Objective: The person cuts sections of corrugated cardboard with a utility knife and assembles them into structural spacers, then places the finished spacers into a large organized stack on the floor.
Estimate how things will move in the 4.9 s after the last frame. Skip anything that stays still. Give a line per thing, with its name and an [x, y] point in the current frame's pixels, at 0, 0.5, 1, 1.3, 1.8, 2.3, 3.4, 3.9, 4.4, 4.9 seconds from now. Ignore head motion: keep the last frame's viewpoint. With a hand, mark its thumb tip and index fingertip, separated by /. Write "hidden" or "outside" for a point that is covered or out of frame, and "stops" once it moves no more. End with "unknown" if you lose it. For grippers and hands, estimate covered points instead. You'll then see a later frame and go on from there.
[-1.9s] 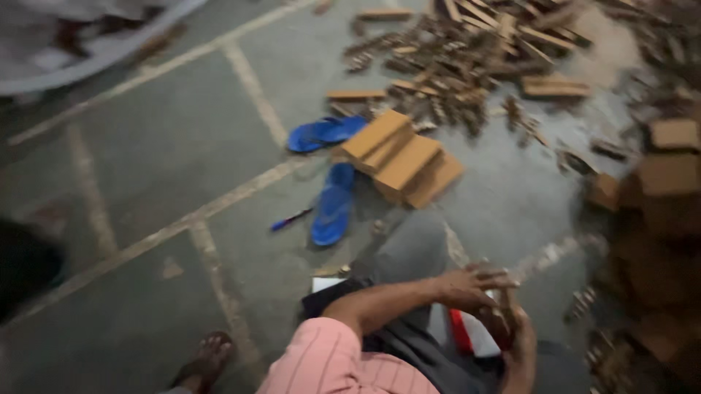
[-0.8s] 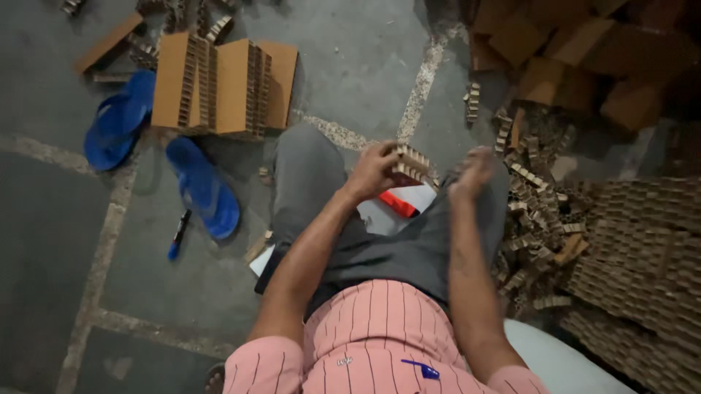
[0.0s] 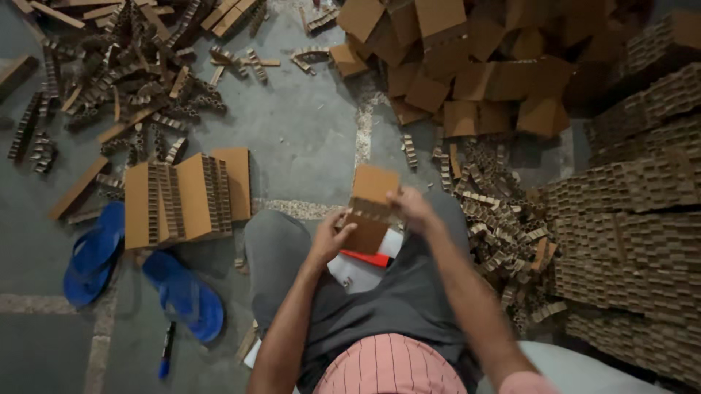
orange utility knife: [367, 257] [367, 257] [355, 256] [356, 249] [385, 214] [354, 190] [357, 184] [364, 248] [367, 275] [367, 275]
honeycomb cardboard piece: [139, 205] [139, 205] [132, 200] [122, 193] [337, 182] [346, 184] [348, 182] [341, 182] [375, 213] [381, 220]
left hand: [355, 225]/[350, 208] [315, 203]/[300, 183] [144, 220]/[99, 229] [155, 220]/[101, 223] [327, 210]/[311, 178] [335, 209]/[325, 175] [330, 200]/[324, 173] [327, 198]/[313, 170] [361, 235]/[351, 219] [366, 243]/[366, 235]
right hand: [394, 186]/[389, 185] [449, 138]/[448, 140] [362, 269]/[363, 251] [359, 263]/[363, 252] [380, 230]/[381, 216] [355, 211]/[348, 184] [351, 197]/[342, 178] [364, 257]/[362, 235] [384, 204]/[386, 197] [392, 205]/[384, 212]

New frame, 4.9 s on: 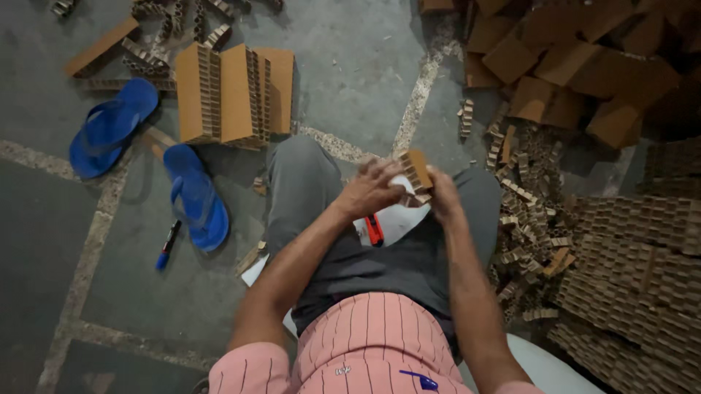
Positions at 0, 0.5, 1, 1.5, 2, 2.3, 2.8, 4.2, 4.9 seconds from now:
orange utility knife: [373, 228] [373, 228] [373, 228] [373, 228] [373, 228] [376, 207] [396, 185] [368, 125] [379, 179]
honeycomb cardboard piece: [411, 178] [403, 186] [418, 157] [429, 167] hidden hidden hidden hidden hidden
honeycomb cardboard piece: [189, 93] [189, 93] [189, 93] [189, 93] [178, 106] [185, 52] [353, 131] [361, 129] [358, 121]
left hand: [396, 198]/[399, 190] [402, 202]/[398, 184] [395, 189]/[397, 172] [394, 179]/[392, 147] [199, 126]/[154, 124] [231, 98]/[182, 80] [343, 151]/[341, 117] [348, 142]/[348, 112] [347, 138]/[347, 108]
right hand: [430, 166]/[417, 171] [412, 182]/[417, 177] [535, 176]/[574, 177] [445, 169]/[432, 174] [400, 201]/[405, 188] [371, 225]/[383, 212] [387, 202]/[395, 186] [362, 141]/[362, 115] [379, 198]/[377, 171]

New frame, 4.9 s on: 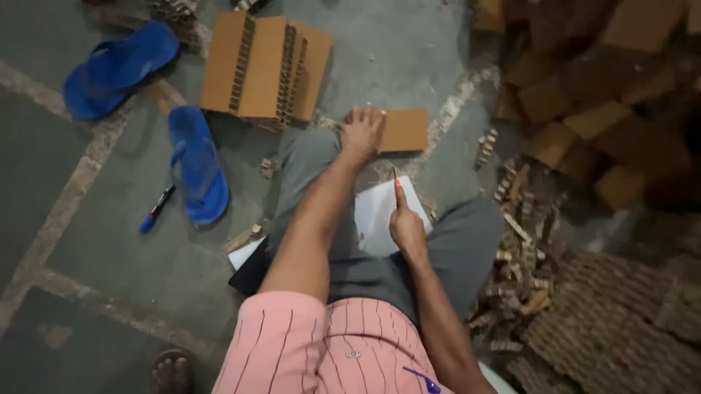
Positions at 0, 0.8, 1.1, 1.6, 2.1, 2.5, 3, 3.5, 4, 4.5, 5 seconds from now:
orange utility knife: [399, 193] [370, 230] [370, 230] [370, 230] [370, 230] [370, 230] [370, 230] [370, 230] [391, 212] [403, 189] [400, 143]
honeycomb cardboard piece: [389, 130] [443, 201] [450, 208] [434, 211] [432, 215] [440, 181] [480, 165] hidden hidden hidden hidden
honeycomb cardboard piece: [223, 62] [223, 62] [223, 62] [223, 62] [223, 62] [223, 62] [223, 62] [212, 67] [384, 89] [388, 128] [388, 137]
left hand: [375, 145]/[383, 116] [415, 211]/[413, 184] [412, 217]/[417, 198] [411, 222]/[416, 205] [410, 220]/[413, 204] [409, 200]/[414, 181] [373, 159]/[364, 128] [233, 105]/[196, 84] [340, 100]/[345, 85] [366, 156]/[376, 117] [371, 148]/[382, 123]
right hand: [397, 212]/[401, 185] [438, 191]/[438, 183] [458, 200]/[445, 191] [432, 202]/[434, 196] [445, 198]/[445, 199] [508, 209]/[518, 203] [482, 170]/[475, 175] [379, 226]/[392, 213] [380, 218]/[389, 215] [396, 203]/[403, 192] [394, 167]/[405, 138]

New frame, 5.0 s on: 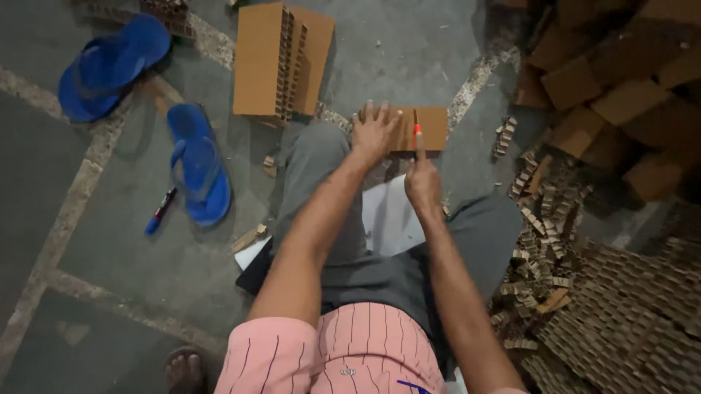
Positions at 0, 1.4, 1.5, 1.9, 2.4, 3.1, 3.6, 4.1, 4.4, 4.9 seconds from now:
orange utility knife: [418, 137] [415, 178] [413, 184] [393, 217] stops
honeycomb cardboard piece: [405, 128] [403, 121] [402, 117] [418, 148] [441, 184] [430, 198] [433, 192] [437, 187] [453, 167] hidden
left hand: [387, 140]/[399, 113] [389, 141]/[398, 106] [389, 141]/[395, 104] [405, 164]/[395, 145] [425, 215]/[430, 188] [424, 216]/[430, 199] [426, 209]/[430, 189] [419, 209]/[434, 191] [416, 181]/[415, 157] [309, 96]/[277, 72]
right hand: [411, 162]/[423, 131] [415, 193]/[418, 164] [411, 205]/[417, 179] [418, 193]/[426, 179] [461, 188]/[451, 177] [441, 203]/[448, 197] [532, 199]/[514, 204] [466, 191]/[449, 189] [497, 165]/[499, 155] [438, 202]/[452, 191]

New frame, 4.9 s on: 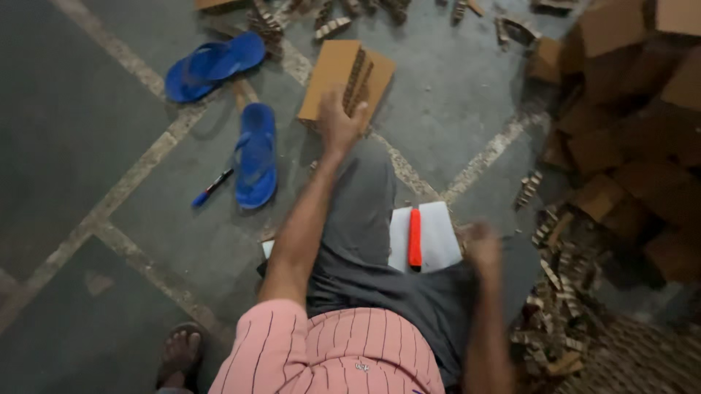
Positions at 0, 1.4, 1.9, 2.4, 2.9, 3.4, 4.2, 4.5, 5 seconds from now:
orange utility knife: [415, 238] [445, 155] [445, 147] [434, 186] [429, 237] stops
honeycomb cardboard piece: [329, 81] [434, 156] [437, 155] [436, 148] [450, 159] [467, 204] [448, 215] [461, 221] [472, 203]
left hand: [368, 110]/[347, 87] [421, 159]/[431, 139] [425, 159]/[434, 139] [426, 152]/[434, 135] [437, 168]/[433, 151] [443, 220]/[445, 202] [436, 229]/[448, 211] [441, 229]/[452, 212] [438, 211]/[459, 198]
right hand: [465, 229]/[480, 221] [437, 177]/[450, 152] [438, 168]/[449, 143] [433, 202]/[435, 178] [437, 214]/[444, 204] [482, 214]/[473, 202] [448, 216]/[456, 211] [489, 218]/[484, 219] [504, 212]/[492, 216]

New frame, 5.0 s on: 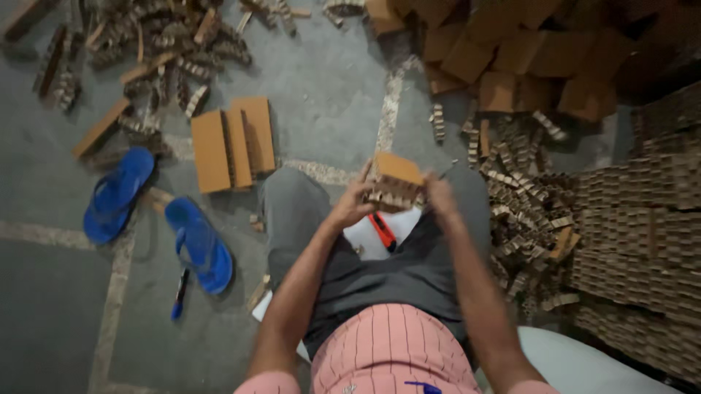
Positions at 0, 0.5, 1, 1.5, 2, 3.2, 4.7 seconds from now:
orange utility knife: [382, 231] [382, 231] [363, 228] [375, 203] [373, 197] [334, 140] [368, 240]
honeycomb cardboard piece: [395, 182] [387, 108] [375, 11] [375, 11] [375, 11] hidden hidden
honeycomb cardboard piece: [210, 151] [210, 151] [202, 163] [275, 113] [343, 156] [353, 150] [398, 186]
left hand: [376, 204]/[384, 183] [364, 174]/[352, 152] [235, 182]/[189, 182] [252, 147]/[244, 135] [336, 162]/[330, 134] [342, 158]/[339, 136] [390, 208]/[387, 181]
right hand: [430, 169]/[424, 178] [504, 82]/[514, 70] [371, 243]/[382, 224] [380, 216]/[385, 204] [381, 211]/[384, 191] [356, 161]/[352, 137] [415, 180]/[413, 173]

